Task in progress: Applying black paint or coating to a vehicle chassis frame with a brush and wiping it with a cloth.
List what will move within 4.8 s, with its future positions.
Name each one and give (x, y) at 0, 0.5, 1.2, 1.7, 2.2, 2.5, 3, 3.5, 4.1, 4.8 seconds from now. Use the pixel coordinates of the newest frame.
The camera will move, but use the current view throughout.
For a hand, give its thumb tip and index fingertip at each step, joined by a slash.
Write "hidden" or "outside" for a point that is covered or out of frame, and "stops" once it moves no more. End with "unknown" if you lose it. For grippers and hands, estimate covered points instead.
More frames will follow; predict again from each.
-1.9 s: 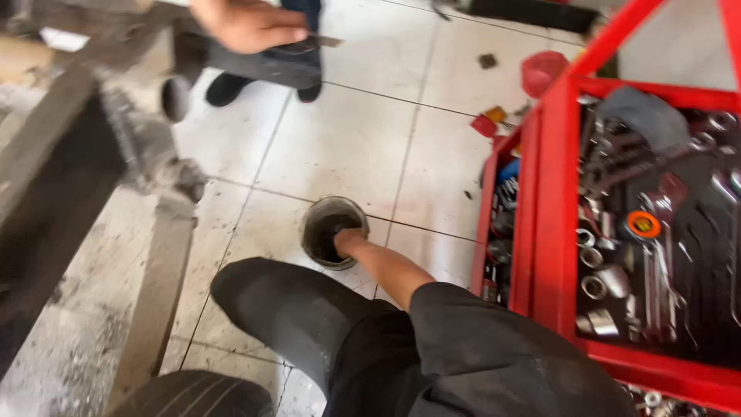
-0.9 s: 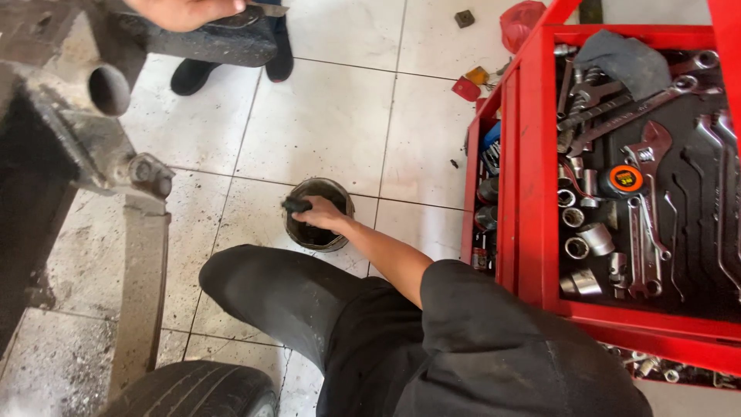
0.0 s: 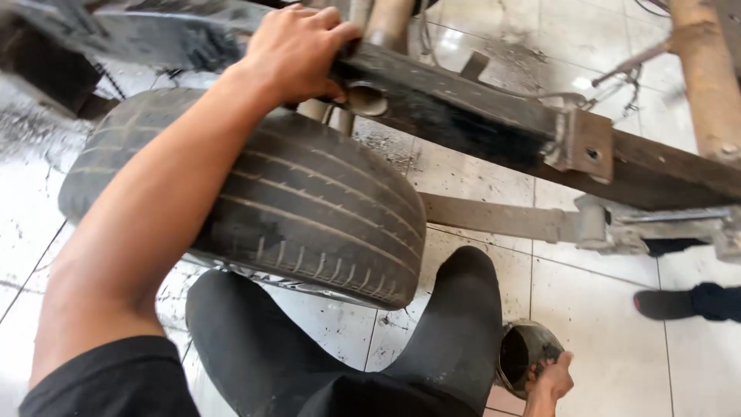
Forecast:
black paint-soaked cloth: (540, 370) (533, 285) hidden hidden hidden hidden hidden hidden hidden (249, 50)
left hand: (340, 102)/(353, 32) (249, 67)/(277, 6) (215, 73)/(225, 9) stops
right hand: (570, 350)/(550, 354) (546, 269)/(525, 265) (233, 90)/(236, 83) (242, 94)/(238, 90) (229, 82)/(234, 77) (247, 55)/(263, 55) (245, 70)/(255, 65) (246, 58)/(248, 54) (281, 74)/(276, 65) (249, 60)/(251, 45)

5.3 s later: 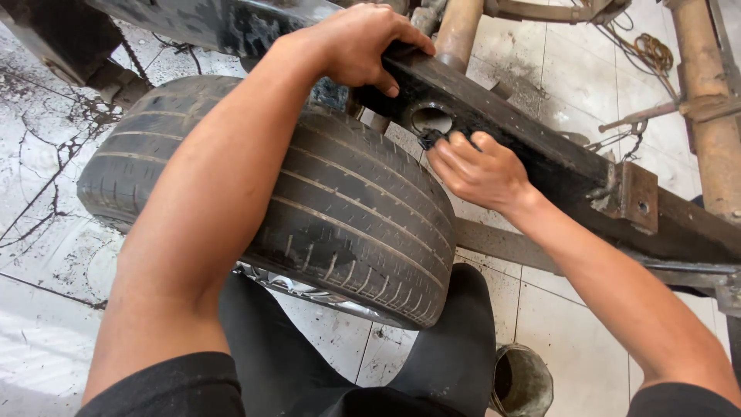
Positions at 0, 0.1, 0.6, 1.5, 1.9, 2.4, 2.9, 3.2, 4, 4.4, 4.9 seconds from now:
black paint-soaked cloth: (438, 138) (437, 129) (415, 121) (427, 120) (427, 113) (421, 113) (421, 109) (428, 115) (443, 129) (452, 137) (469, 134)
right hand: (439, 156)/(440, 151) (435, 152)/(427, 139) (419, 143)/(410, 126) (415, 145)/(416, 130) (418, 135)/(403, 116) (415, 138)/(407, 123) (406, 123)/(404, 115) (410, 126)/(410, 117) (412, 124)/(421, 117) (446, 156)/(439, 143) (453, 157)/(454, 143)

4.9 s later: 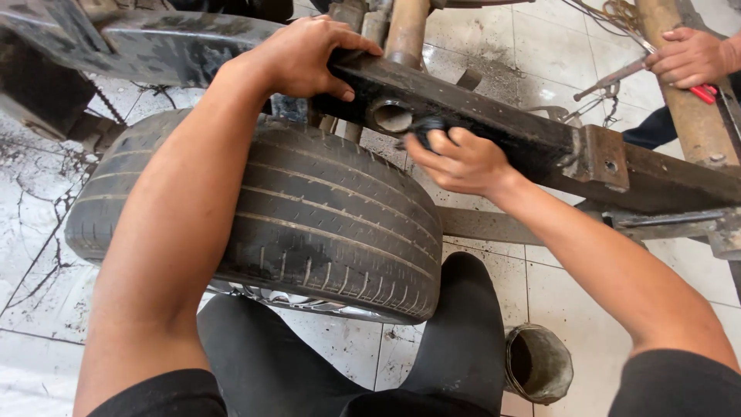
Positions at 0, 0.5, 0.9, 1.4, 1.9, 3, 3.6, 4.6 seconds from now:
black paint-soaked cloth: (430, 129) (365, 98) (357, 109) (367, 114) (357, 108) (420, 106) (461, 157) hidden
left hand: (346, 102)/(377, 53) (369, 35)/(371, 52) (363, 27)/(367, 54) (367, 26)/(372, 48) (365, 28)/(368, 52) (368, 26)/(367, 47) (367, 25)/(369, 45) (350, 35)/(348, 43)
right hand: (418, 153)/(417, 139) (366, 118)/(361, 105) (364, 125)/(362, 114) (372, 126)/(373, 122) (374, 117)/(367, 110) (420, 121)/(410, 113) (459, 177)/(455, 170) (647, 149)/(653, 148)

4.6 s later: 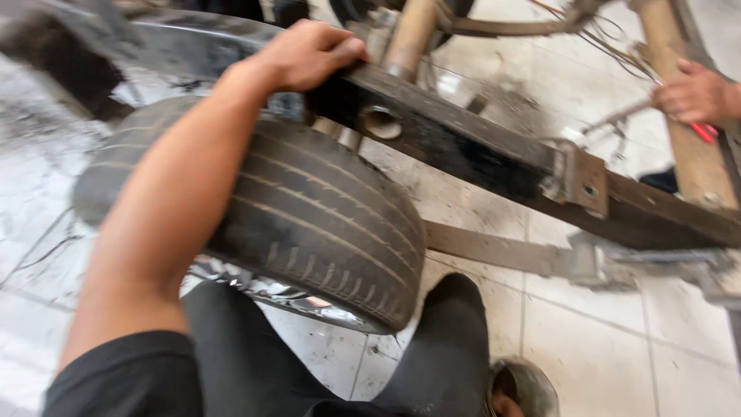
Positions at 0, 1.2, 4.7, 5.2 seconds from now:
left hand: (360, 48)/(360, 56) (385, 52)/(373, 57) (393, 57)/(386, 56) (393, 55)/(387, 57)
right hand: (663, 191)/(670, 191) (519, 384)/(526, 382) unknown

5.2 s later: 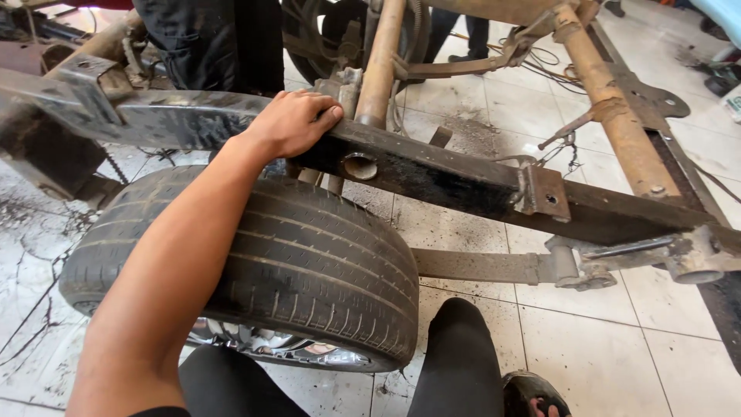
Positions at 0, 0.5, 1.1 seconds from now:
black paint-soaked cloth: hidden (551, 412) (523, 395)

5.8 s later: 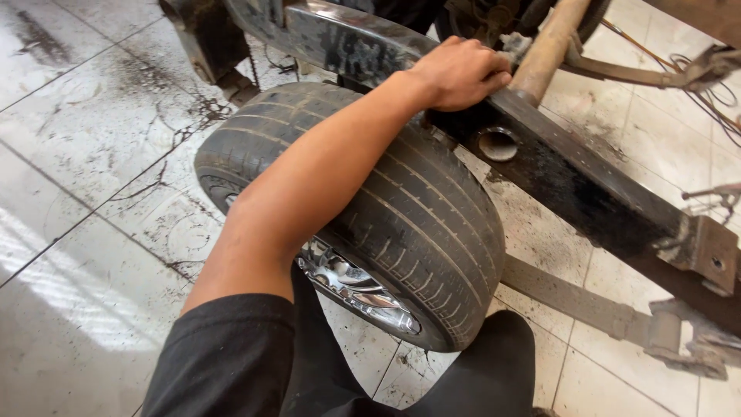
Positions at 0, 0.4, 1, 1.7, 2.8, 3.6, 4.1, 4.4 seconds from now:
black paint-soaked cloth: hidden hidden outside hidden (508, 150) (519, 142) (526, 138) (460, 101)
left hand: (508, 76)/(496, 78) (504, 77)/(499, 74) (515, 78)/(506, 79) (521, 62)/(503, 80) (517, 65)/(504, 79) (521, 65)/(507, 78) (526, 60)/(507, 79) (513, 26)/(502, 66)

